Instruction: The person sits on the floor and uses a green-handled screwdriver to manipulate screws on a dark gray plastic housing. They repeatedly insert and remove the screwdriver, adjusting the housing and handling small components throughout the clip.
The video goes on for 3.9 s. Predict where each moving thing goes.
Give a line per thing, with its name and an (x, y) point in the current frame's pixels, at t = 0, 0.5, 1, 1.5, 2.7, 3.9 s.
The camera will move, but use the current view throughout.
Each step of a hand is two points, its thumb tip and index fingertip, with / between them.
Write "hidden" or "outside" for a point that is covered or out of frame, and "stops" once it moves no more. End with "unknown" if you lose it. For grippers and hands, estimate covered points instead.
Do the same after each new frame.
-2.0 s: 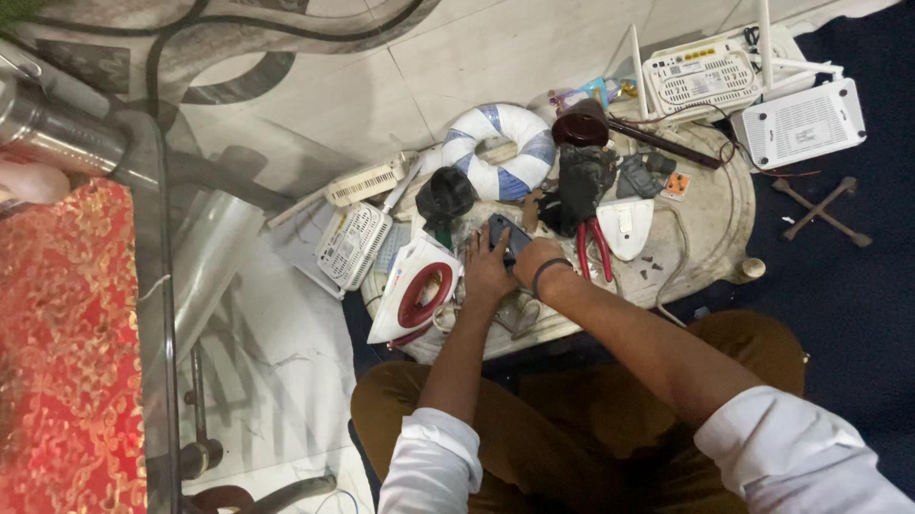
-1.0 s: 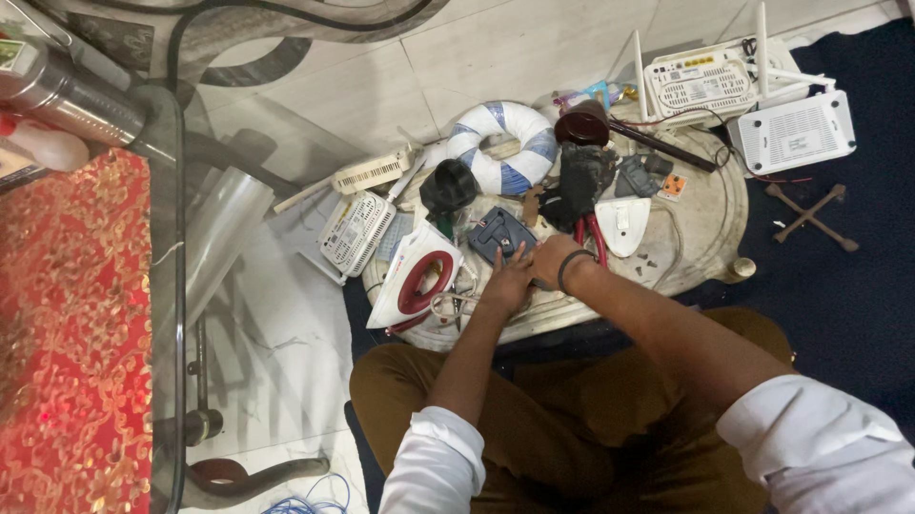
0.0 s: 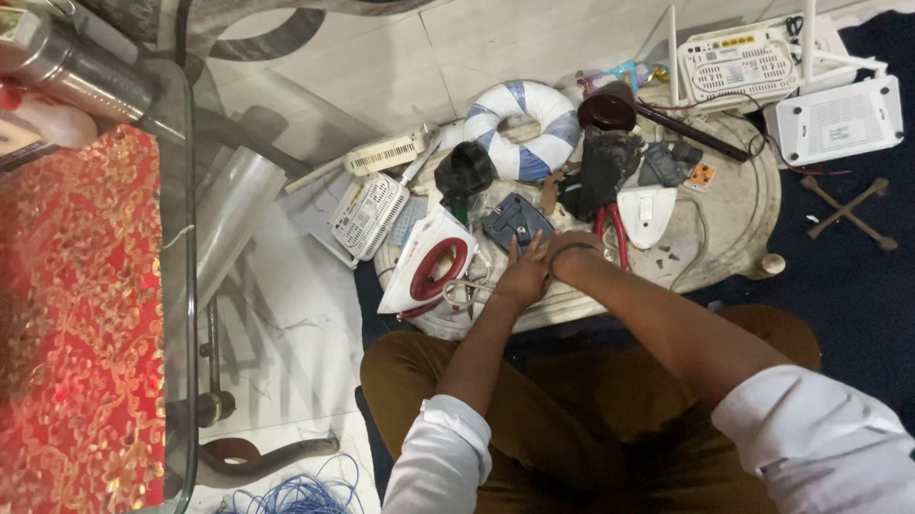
right hand: (551, 261)/(563, 249) (555, 269)/(556, 260) (558, 271)/(558, 258) (551, 272)/(552, 261) (554, 279)/(549, 268) (565, 271)/(567, 261)

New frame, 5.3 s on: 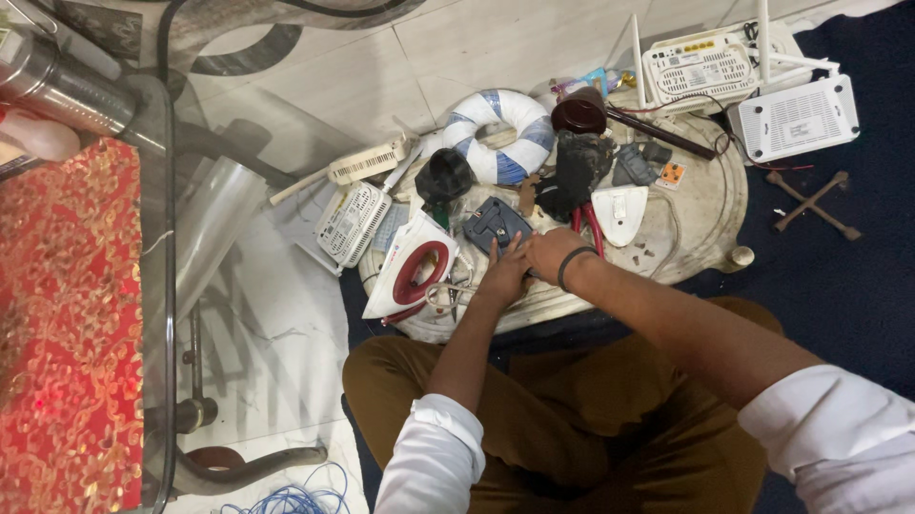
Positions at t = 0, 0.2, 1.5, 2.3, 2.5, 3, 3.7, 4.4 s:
right hand: (540, 268)/(541, 244) (544, 258)/(544, 252) (549, 259)/(548, 257) (553, 259)/(552, 257) (560, 271)/(559, 264) (545, 260)/(541, 248) (558, 258)/(560, 259) (572, 242)/(576, 238)

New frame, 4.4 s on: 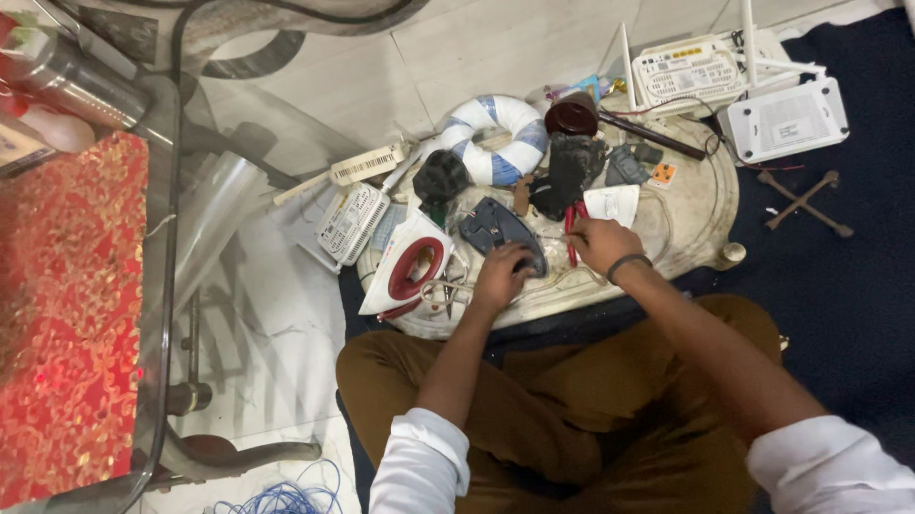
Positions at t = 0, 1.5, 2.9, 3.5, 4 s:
green-handled screwdriver: (575, 237) (553, 245) (556, 237) (542, 248) (542, 247)
right hand: (570, 240)/(574, 236) (554, 243)/(553, 245) (543, 253)/(552, 248) (539, 263)/(552, 259) (544, 260)/(551, 254)

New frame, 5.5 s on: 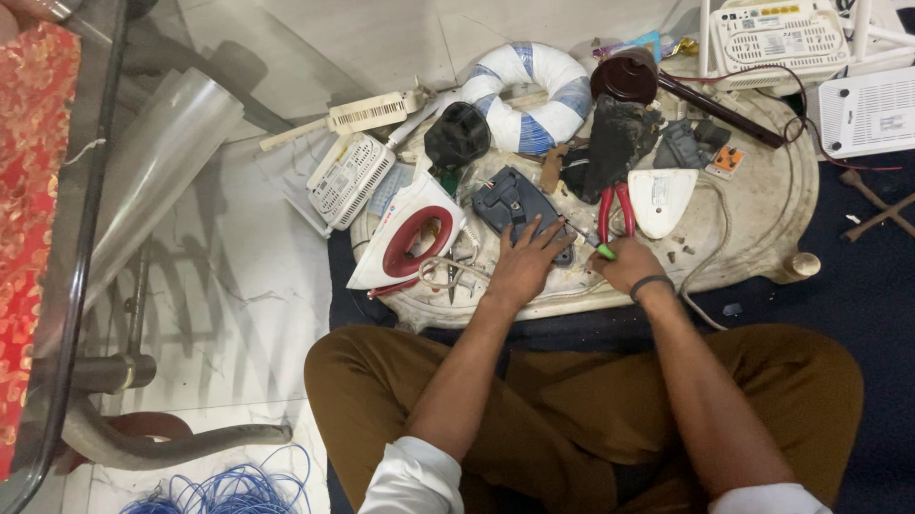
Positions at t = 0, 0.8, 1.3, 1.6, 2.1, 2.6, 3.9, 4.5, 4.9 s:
green-handled screwdriver: (592, 240) (598, 227) (602, 223) (583, 236) (564, 244) (568, 242) (582, 237) (604, 217) (619, 216)
left hand: (548, 265)/(572, 235) (549, 262)/(570, 234) (553, 264)/(572, 237) (556, 267)/(572, 238) (560, 265)/(560, 256) (560, 263)/(563, 249) stops
right hand: (591, 263)/(596, 260) (595, 248)/(603, 248) (591, 236)/(602, 233) (581, 249)/(590, 241) (571, 258)/(578, 252) (565, 258)/(572, 251) (576, 248)/(582, 255) (604, 222)/(609, 214) (627, 205)/(625, 205)

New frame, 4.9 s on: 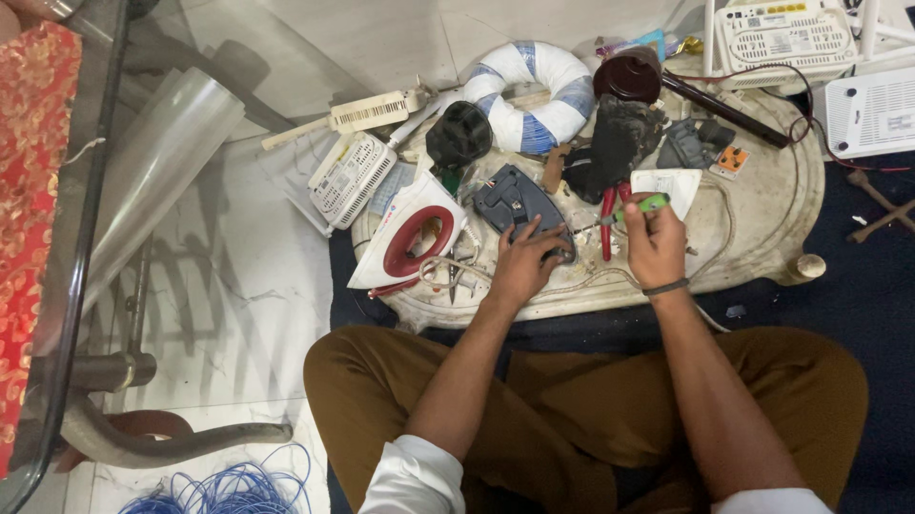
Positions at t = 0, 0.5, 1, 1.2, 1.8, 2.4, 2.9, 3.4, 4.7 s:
green-handled screwdriver: (620, 216) (608, 224) (604, 226) (604, 226) (595, 224) (586, 229) (581, 234) (578, 236) (588, 229)
right hand: (629, 205)/(627, 205) (611, 216)/(614, 215) (604, 217)/(608, 217) (604, 219)/(609, 218) (583, 220)/(601, 219) (564, 231)/(601, 237) (559, 232)/(594, 234) (556, 240)/(588, 233) (566, 232)/(603, 227)

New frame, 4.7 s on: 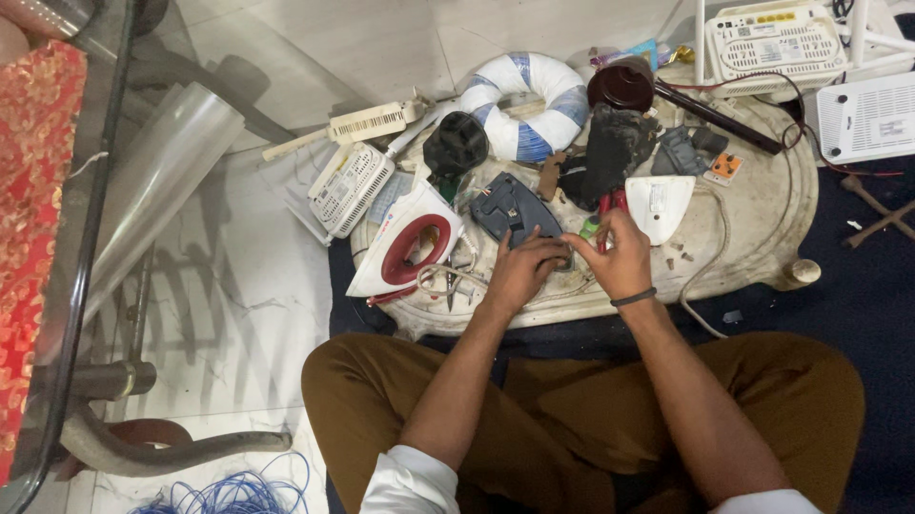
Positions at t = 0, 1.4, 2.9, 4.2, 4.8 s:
green-handled screwdriver: (586, 234) (578, 234) (578, 236) (570, 234) (568, 231)
right hand: (565, 238)/(601, 233) (565, 238)/(585, 221) (558, 238)/(592, 240) (564, 245)/(559, 233) (569, 237)/(563, 214)

